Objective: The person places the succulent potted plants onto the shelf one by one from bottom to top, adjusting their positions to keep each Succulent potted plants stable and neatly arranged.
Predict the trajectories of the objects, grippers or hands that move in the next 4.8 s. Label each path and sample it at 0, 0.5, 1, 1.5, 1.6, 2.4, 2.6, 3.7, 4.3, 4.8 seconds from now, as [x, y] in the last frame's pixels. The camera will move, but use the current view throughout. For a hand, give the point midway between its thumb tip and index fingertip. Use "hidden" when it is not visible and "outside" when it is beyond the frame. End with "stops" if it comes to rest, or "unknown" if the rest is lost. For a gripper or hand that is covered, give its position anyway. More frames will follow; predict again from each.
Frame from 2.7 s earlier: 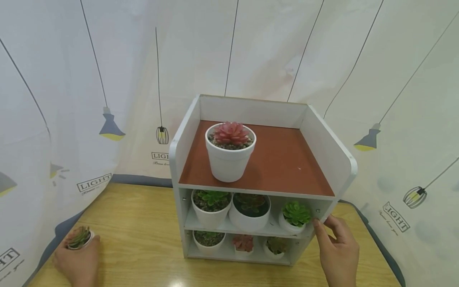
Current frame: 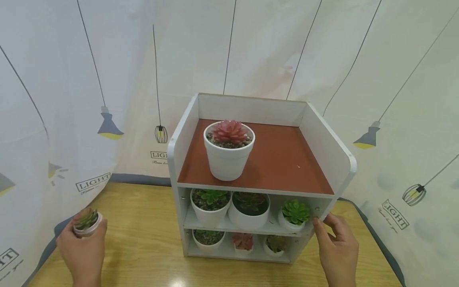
green and orange succulent in small white pot: [87, 222] [91, 216] [97, 212] [103, 210] [103, 209] [116, 209] [117, 209] [137, 210] [150, 210] [164, 209]
left hand: [99, 214] [101, 209] [107, 205] [111, 203] [113, 203] [125, 203] [128, 203] [147, 206] [159, 205] [174, 205]

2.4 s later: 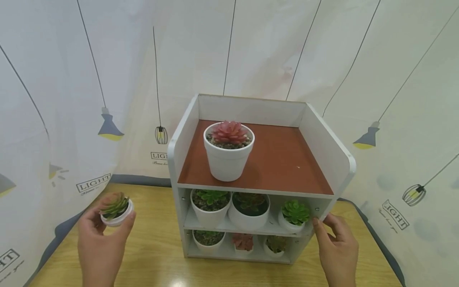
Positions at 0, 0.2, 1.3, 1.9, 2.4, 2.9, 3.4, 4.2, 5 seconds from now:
green and orange succulent in small white pot: [116, 210] [117, 210] [137, 211] [150, 211] [164, 210] [190, 206] [220, 203] [265, 194] [281, 187]
left hand: [125, 204] [128, 204] [148, 207] [159, 205] [174, 206] [198, 201] [226, 200] [269, 192] [283, 186]

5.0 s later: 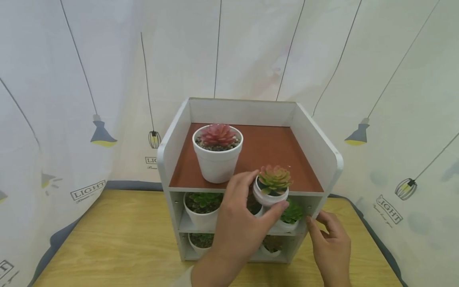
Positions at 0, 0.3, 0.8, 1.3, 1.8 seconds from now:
green and orange succulent in small white pot: [272, 187] [273, 184] [273, 182] [274, 177] [273, 170]
left hand: [273, 185] [274, 184] [272, 182] [272, 178] [269, 174]

